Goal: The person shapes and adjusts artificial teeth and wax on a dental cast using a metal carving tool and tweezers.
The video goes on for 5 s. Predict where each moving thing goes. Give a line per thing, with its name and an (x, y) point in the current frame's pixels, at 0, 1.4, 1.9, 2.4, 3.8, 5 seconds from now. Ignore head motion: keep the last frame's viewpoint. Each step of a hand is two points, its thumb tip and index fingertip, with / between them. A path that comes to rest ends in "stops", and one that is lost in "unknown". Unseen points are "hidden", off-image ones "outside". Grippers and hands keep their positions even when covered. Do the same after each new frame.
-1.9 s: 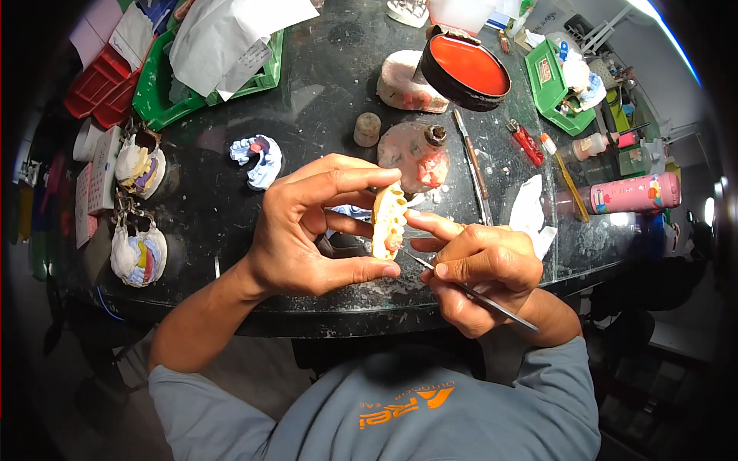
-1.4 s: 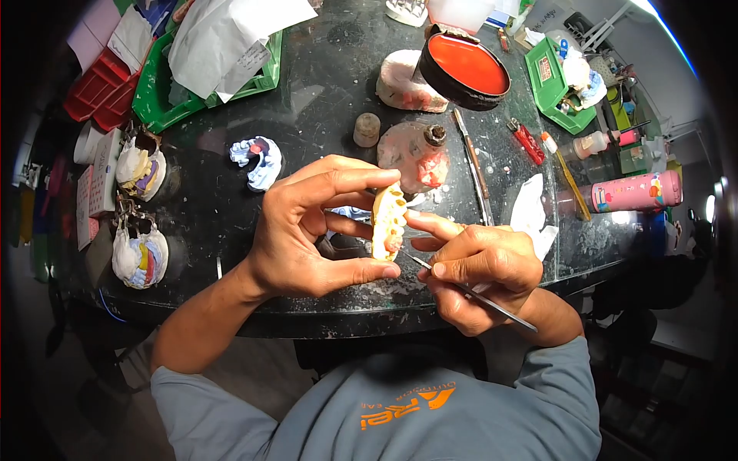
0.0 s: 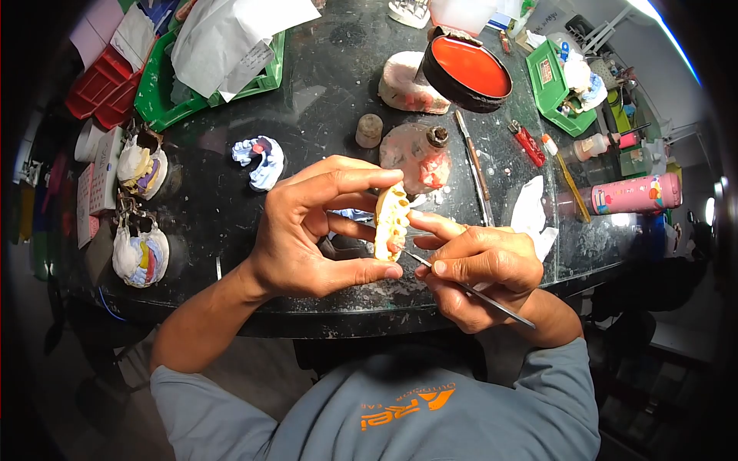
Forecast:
metal carving tool: (472, 290) (472, 273) (476, 273) (472, 270) (476, 279) (468, 280)
left hand: (392, 273)/(401, 176) (388, 276)/(394, 179) (387, 277)/(400, 185) (388, 279)/(399, 185) (386, 271)/(393, 183) (375, 277)/(402, 188)
right hand: (434, 272)/(435, 270) (437, 267)/(449, 271) (442, 268)/(448, 268) (439, 265)/(447, 265) (446, 269)/(452, 270) (432, 269)/(434, 268)

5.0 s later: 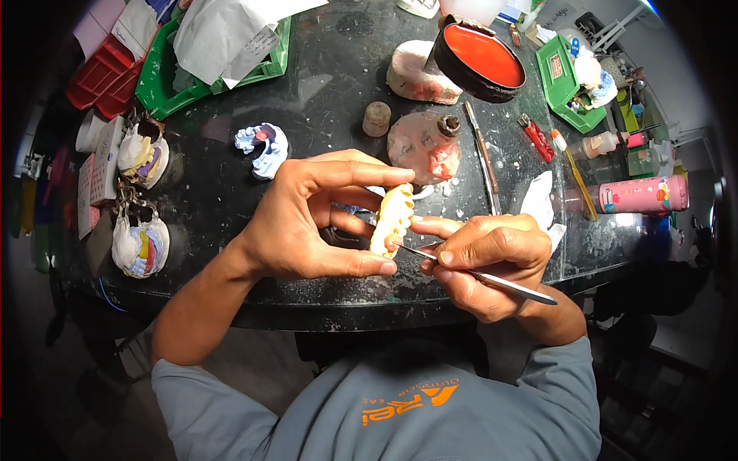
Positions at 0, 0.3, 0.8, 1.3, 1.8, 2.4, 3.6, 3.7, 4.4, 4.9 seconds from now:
yellow dental cast: (392, 221) (392, 222) (392, 222) (391, 222) (391, 223) (392, 233) (392, 239) (392, 239) (388, 229) (387, 227)
left hand: (381, 270)/(411, 178) (382, 270)/(410, 178) (383, 269)/(411, 178) (383, 269)/(411, 178) (381, 271)/(411, 178) (372, 278)/(408, 200) (369, 283)/(409, 206) (369, 283)/(410, 206) (379, 278)/(413, 191) (382, 278)/(413, 190)
right hand: (441, 263)/(443, 262) (442, 266)/(443, 264) (443, 268)/(450, 269) (446, 269)/(447, 268) (448, 269)/(453, 269) (445, 280)/(445, 277) (439, 281)/(439, 278) (439, 279)/(440, 276) (446, 273)/(451, 276) (442, 267)/(444, 271)

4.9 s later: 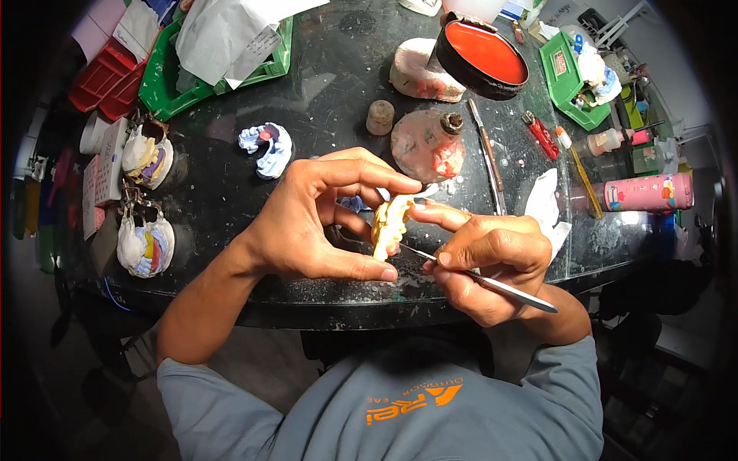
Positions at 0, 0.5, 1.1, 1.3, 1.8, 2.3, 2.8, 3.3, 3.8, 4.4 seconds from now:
yellow dental cast: (391, 226) (395, 215) (377, 187) (380, 189) (382, 191) (378, 202) (379, 205) (379, 203) (381, 216) (380, 221)
metal carving tool: (477, 278) (507, 236) (513, 198) (513, 200) (512, 201) (507, 233) (482, 263) (482, 248) (474, 267) (470, 274)
left hand: (386, 277)/(416, 188) (386, 264)/(402, 170) (384, 236)/(373, 144) (387, 239)/(372, 146) (394, 238)/(370, 150) (396, 239)/(367, 162) (402, 245)/(370, 168) (397, 249)/(399, 157) (388, 261)/(409, 166) (386, 272)/(410, 172)
right hand: (446, 266)/(448, 269) (467, 222)/(484, 208) (478, 189)/(492, 156) (477, 190)/(490, 157) (477, 190)/(492, 159) (468, 216)/(478, 201) (455, 243)/(457, 238) (440, 241)/(450, 226) (442, 264)/(446, 257) (437, 275)/(439, 263)

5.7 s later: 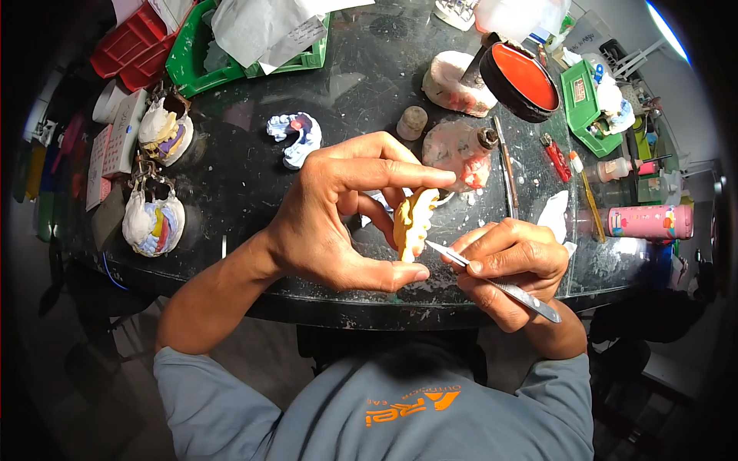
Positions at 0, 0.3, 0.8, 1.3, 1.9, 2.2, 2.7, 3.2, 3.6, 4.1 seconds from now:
yellow dental cast: (414, 224) (414, 223) (413, 222) (411, 216) (399, 211) (417, 240) (438, 230) (454, 237) (447, 246) (434, 234)
metal carving tool: (492, 281) (493, 280) (499, 277) (510, 268) (509, 258) (486, 251) (512, 246) (519, 243) (512, 246) (518, 254)
left hand: (413, 272)/(450, 180) (414, 273)/(449, 182) (417, 277)/(444, 182) (430, 267)/(418, 183) (428, 253)/(424, 182) (438, 256)/(443, 210) (437, 258)/(425, 216) (430, 289)/(448, 200) (435, 301)/(466, 207) (440, 283)/(451, 199)
right hand: (465, 282)/(469, 268) (461, 277)/(471, 268) (466, 273)/(477, 262) (472, 256)/(484, 245) (471, 244)/(482, 234) (442, 257)/(460, 238) (468, 233)/(484, 220) (477, 231)/(499, 215) (464, 240)/(494, 221) (486, 245)/(508, 218)

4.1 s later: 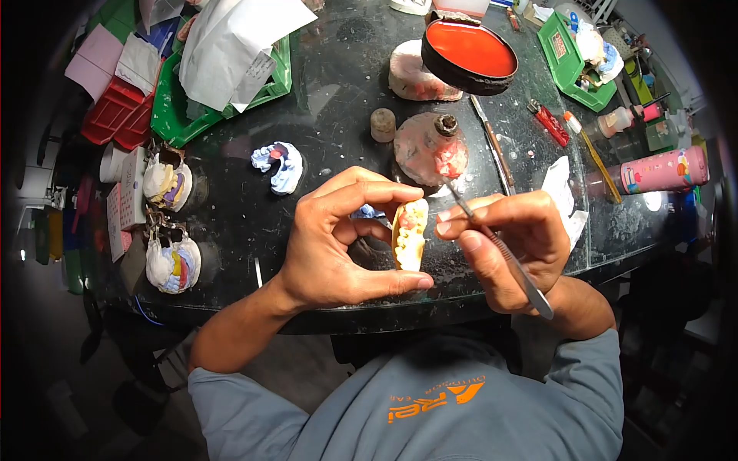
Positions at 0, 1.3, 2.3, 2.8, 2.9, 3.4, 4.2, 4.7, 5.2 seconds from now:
metal carving tool: (497, 242) (495, 261) (497, 263) (501, 263) (501, 263) (503, 265) (500, 262) (506, 261) (509, 265)
left hand: (425, 282)/(420, 197) (420, 268)/(423, 195) (420, 274)/(422, 193) (419, 281)/(420, 193) (419, 281)/(420, 193) (414, 285)/(418, 193) (416, 283)/(422, 191) (409, 281)/(427, 194) (406, 283)/(420, 195)
right hand: (461, 238)/(478, 206) (444, 241)/(468, 239) (440, 241)/(466, 241) (447, 240)/(465, 238) (447, 240)/(465, 238) (442, 244)/(469, 241) (443, 244)/(469, 239) (457, 240)/(479, 234) (449, 243)/(476, 237)

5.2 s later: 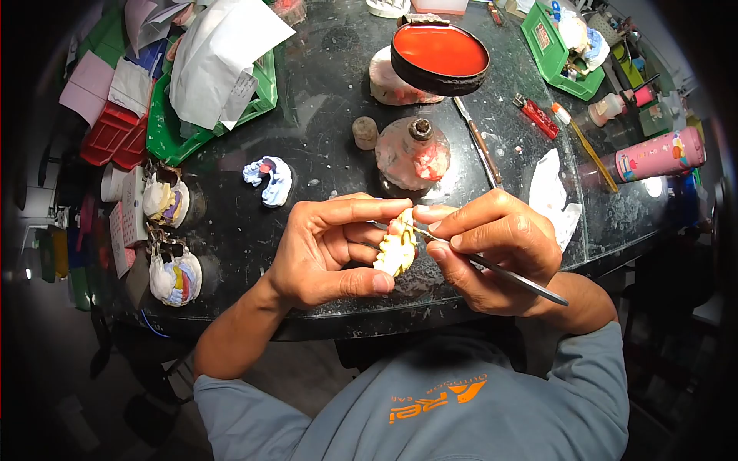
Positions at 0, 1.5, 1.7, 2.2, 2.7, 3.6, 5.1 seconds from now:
metal carving tool: (489, 265) (478, 278) (480, 276) (511, 175) (509, 179) (469, 262) (475, 258)
left hand: (387, 288)/(401, 201) (418, 291)/(388, 214) (415, 299)/(391, 214) (415, 285)/(391, 205) (414, 282)/(388, 201) (413, 275)/(377, 207) (413, 276)/(385, 202)
right hand: (429, 246)/(453, 239) (419, 261)/(436, 252) (420, 260)/(437, 252) (468, 163)/(488, 149) (461, 164)/(481, 150) (411, 246)/(428, 238) (420, 240)/(441, 237)

